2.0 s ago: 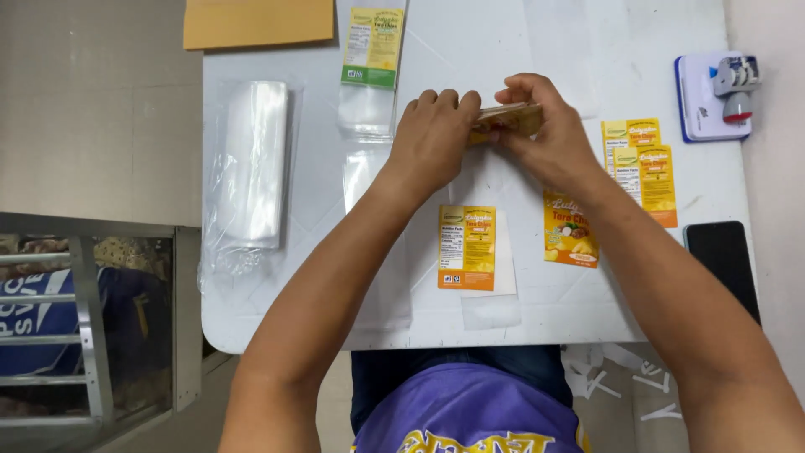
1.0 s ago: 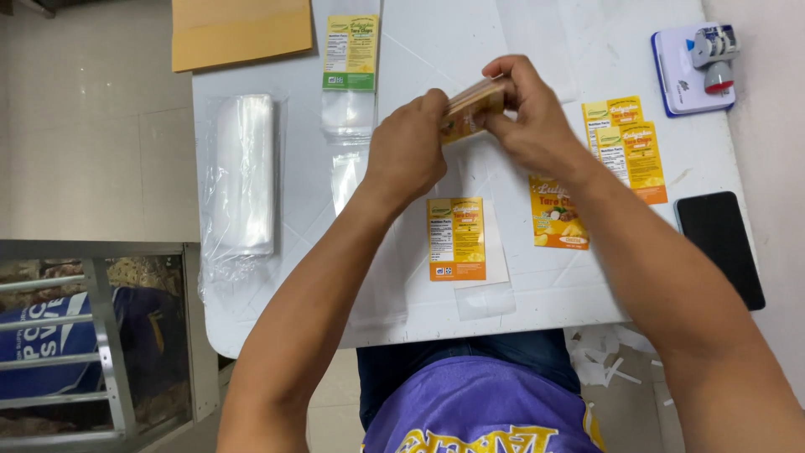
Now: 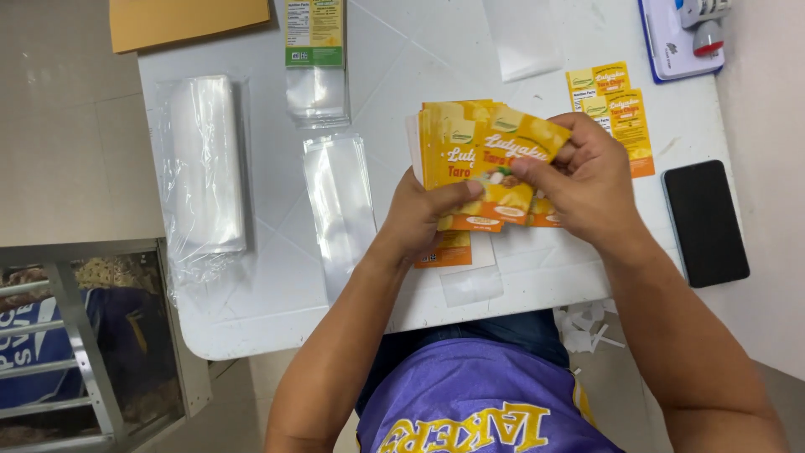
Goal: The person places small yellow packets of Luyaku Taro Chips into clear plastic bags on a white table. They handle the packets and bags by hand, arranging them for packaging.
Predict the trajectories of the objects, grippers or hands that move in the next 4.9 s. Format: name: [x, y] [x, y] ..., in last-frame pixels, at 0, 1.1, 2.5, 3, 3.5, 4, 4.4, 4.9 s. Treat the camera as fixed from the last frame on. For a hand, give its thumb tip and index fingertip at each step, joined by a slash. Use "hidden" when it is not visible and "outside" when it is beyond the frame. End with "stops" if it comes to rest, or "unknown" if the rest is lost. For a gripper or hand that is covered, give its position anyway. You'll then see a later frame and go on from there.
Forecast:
stack of yellow taro chips labels: [458, 164] [471, 158] [477, 163] [477, 161] [479, 160] [485, 165] [483, 157] [479, 156]
left hand: [498, 185]/[475, 161] [506, 183]/[480, 157] [512, 186]/[488, 164] [520, 187]/[493, 169] [519, 184]/[495, 159] [522, 187]/[497, 167] [521, 185]/[490, 163] [517, 181]/[487, 159]
right hand: [507, 168]/[529, 132] [523, 184]/[559, 144] [544, 172]/[561, 150] [546, 176]/[564, 156] [534, 179]/[556, 158] [532, 185]/[560, 161] [544, 182]/[580, 156] [541, 176]/[592, 139]

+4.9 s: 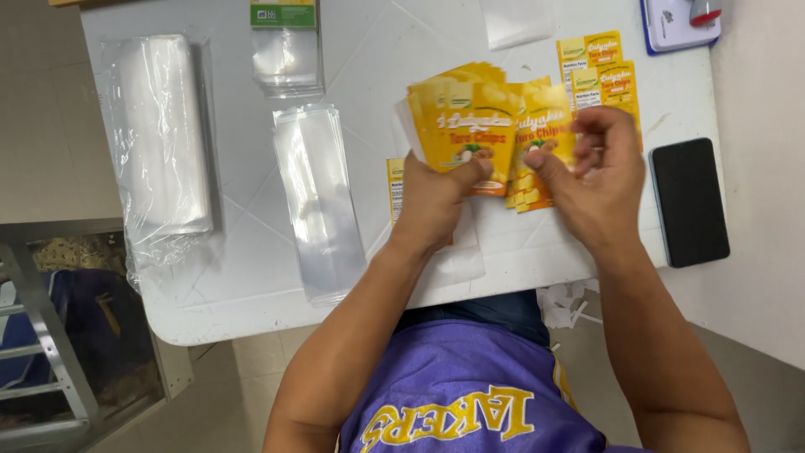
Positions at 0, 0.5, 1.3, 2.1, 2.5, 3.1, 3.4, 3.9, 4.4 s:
stack of yellow taro chips labels: [463, 131] [459, 132] [441, 130] [478, 155] [456, 158] [471, 174] [448, 164] [440, 156] [456, 149]
few yellow nutrition facts labels: hidden hidden hidden hidden hidden hidden [537, 161] [528, 187] [641, 106]
left hand: [502, 158]/[472, 135] [498, 162]/[470, 136] [480, 145]/[456, 133] [510, 177]/[457, 134] [491, 174]/[486, 162] [511, 201]/[484, 173] [483, 188]/[461, 160] [479, 182]/[457, 153] [474, 171]/[462, 145]
right hand: [527, 154]/[581, 114] [532, 155]/[577, 127] [549, 143]/[569, 123] [477, 172]/[495, 160] [486, 185]/[483, 167] [494, 192]/[516, 168] [528, 164]/[542, 142] [520, 171]/[540, 152] [633, 98]/[671, 64]

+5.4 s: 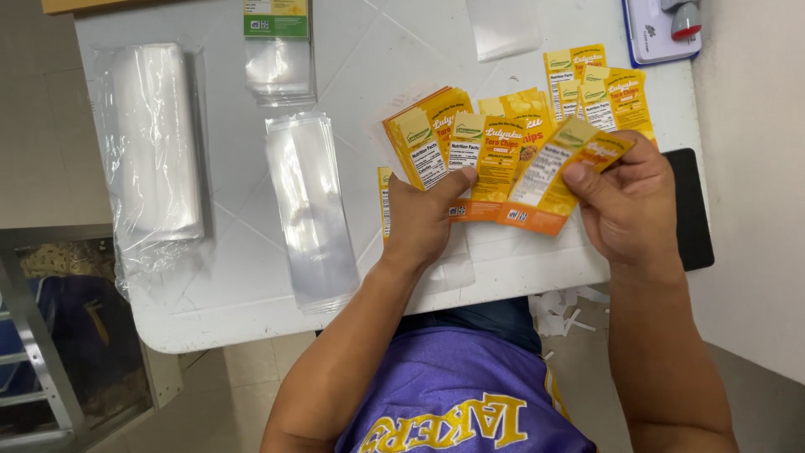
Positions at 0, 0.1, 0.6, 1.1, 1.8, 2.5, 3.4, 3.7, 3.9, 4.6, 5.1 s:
stack of yellow taro chips labels: [453, 151] [451, 151] [443, 153] [437, 154] [436, 157] [432, 152] [428, 155] [424, 151] [432, 153] [408, 160] [405, 127]
bunch of yellow nutrition facts labels: [562, 176] [545, 181] [527, 186] [519, 189] [553, 169] [513, 191] [510, 184] [515, 188] [501, 198] [613, 110] [611, 112]
left hand: [485, 163]/[456, 149] [486, 169]/[460, 150] [481, 183]/[468, 159] [483, 183]/[474, 162] [464, 171]/[461, 153] [468, 175]/[465, 159] [464, 170]/[455, 161] [469, 172]/[448, 158] [474, 184]/[461, 166] [425, 164]/[435, 147] [418, 120]/[442, 114]
right hand: [561, 164]/[587, 146] [544, 175]/[575, 136] [528, 185]/[538, 156] [520, 185]/[519, 160] [557, 164]/[563, 125] [512, 190]/[507, 166] [511, 175]/[513, 160] [517, 173]/[519, 156] [503, 183]/[502, 168] [614, 90]/[648, 60] [425, 155]/[427, 140]

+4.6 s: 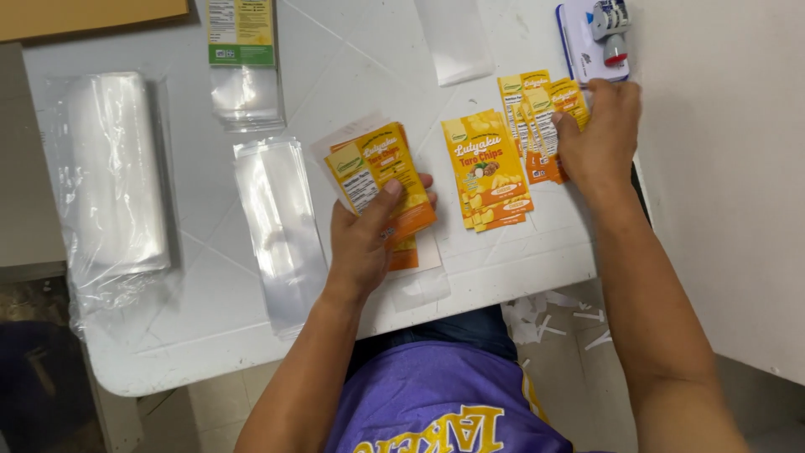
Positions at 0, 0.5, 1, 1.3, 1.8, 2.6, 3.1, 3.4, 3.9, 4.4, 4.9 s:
stack of yellow taro chips labels: [380, 180] [376, 150] outside outside outside hidden hidden hidden hidden hidden hidden
yellow nutrition facts sticker label: [402, 254] [402, 254] [402, 254] [402, 254] [402, 254] [387, 219] [364, 234] [398, 258] [391, 271] [393, 269] [396, 255]
left hand: [397, 183]/[405, 167] [389, 143]/[411, 136] [234, 145]/[237, 132] [257, 148]/[264, 137] [269, 156]/[265, 141] [395, 249]/[348, 188] [364, 260]/[310, 196] [397, 269]/[395, 257] [397, 255]/[379, 258] [402, 255]/[381, 258] [408, 250]/[386, 260]
right hand: [561, 111]/[587, 85] [397, 175]/[397, 161] outside outside outside [473, 262]/[484, 240] [471, 240]/[481, 230] [427, 247]/[427, 228] [425, 254]/[429, 229] [427, 253]/[439, 227] [424, 252]/[437, 234]

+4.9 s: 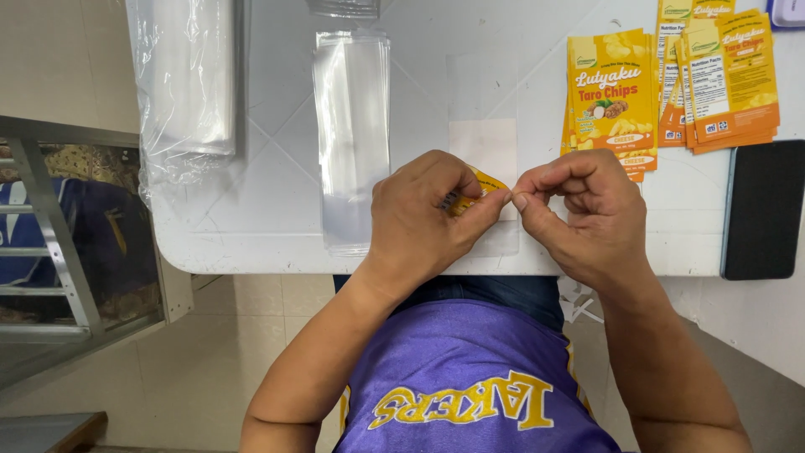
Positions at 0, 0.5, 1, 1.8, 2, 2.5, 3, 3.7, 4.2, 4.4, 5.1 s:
yellow nutrition facts sticker label: [473, 195] [482, 189] [476, 181] [492, 134] [499, 136] [493, 200] [507, 199] [488, 175] stops
left hand: [506, 190]/[474, 196] [496, 183]/[471, 199] [509, 177]/[479, 169] [513, 188]/[513, 187] [513, 182]/[505, 193] [465, 170]/[468, 172] [498, 190]/[482, 164] [464, 176]/[460, 128] [464, 166]/[466, 169] [461, 166]/[478, 148] [469, 166]/[479, 145]
right hand: [518, 198]/[544, 178] [514, 193]/[543, 178] [523, 189]/[574, 167] [529, 185]/[582, 183] [529, 186]/[580, 183] [484, 216]/[479, 199] [522, 206]/[506, 242] [502, 192]/[531, 193] [509, 192]/[528, 195] stops

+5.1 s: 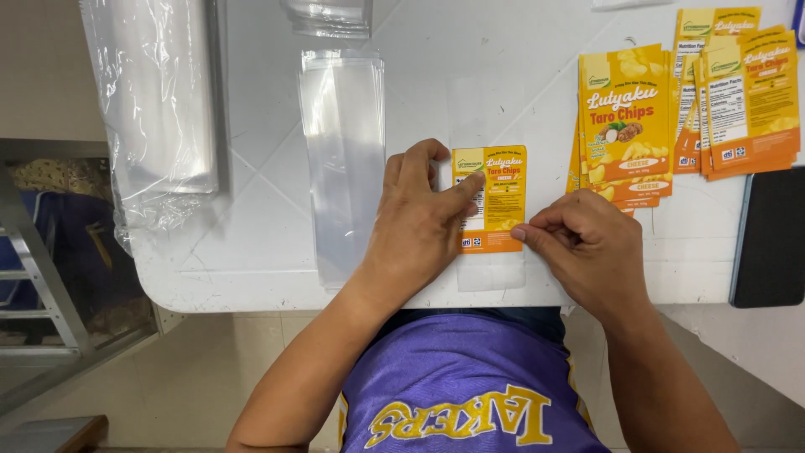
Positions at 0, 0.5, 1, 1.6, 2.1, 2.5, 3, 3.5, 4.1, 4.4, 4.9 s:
yellow nutrition facts sticker label: [489, 199] [490, 198] [489, 199] [485, 199] [485, 198] [496, 185] [483, 187] [485, 205] [499, 185] [488, 182] [499, 241]
clear plastic bag: [489, 191] [489, 191] [489, 191] [489, 191] [489, 191] [489, 191] [489, 191] [491, 212] [500, 187] [485, 182] [511, 249]
white sticker backing paper: hidden hidden hidden hidden hidden [481, 217] [468, 257] [465, 327] [647, 369] [644, 342] hidden
left hand: [470, 201]/[481, 177] [471, 198]/[482, 175] [470, 199]/[480, 175] [471, 202]/[475, 176] [468, 203]/[463, 162] [478, 201]/[444, 118] [427, 264]/[416, 203] [441, 317]/[434, 298] [513, 227]/[509, 166] [536, 241]/[491, 143] [448, 317]/[505, 277]
right hand: [517, 225]/[535, 225] [520, 222]/[536, 224] [519, 222]/[536, 225] [488, 208]/[503, 164] [494, 180]/[512, 138] [516, 172]/[518, 138] [480, 203]/[509, 144] [477, 222]/[470, 189] [646, 362]/[625, 333] [619, 355]/[636, 321] [627, 274]/[626, 260]

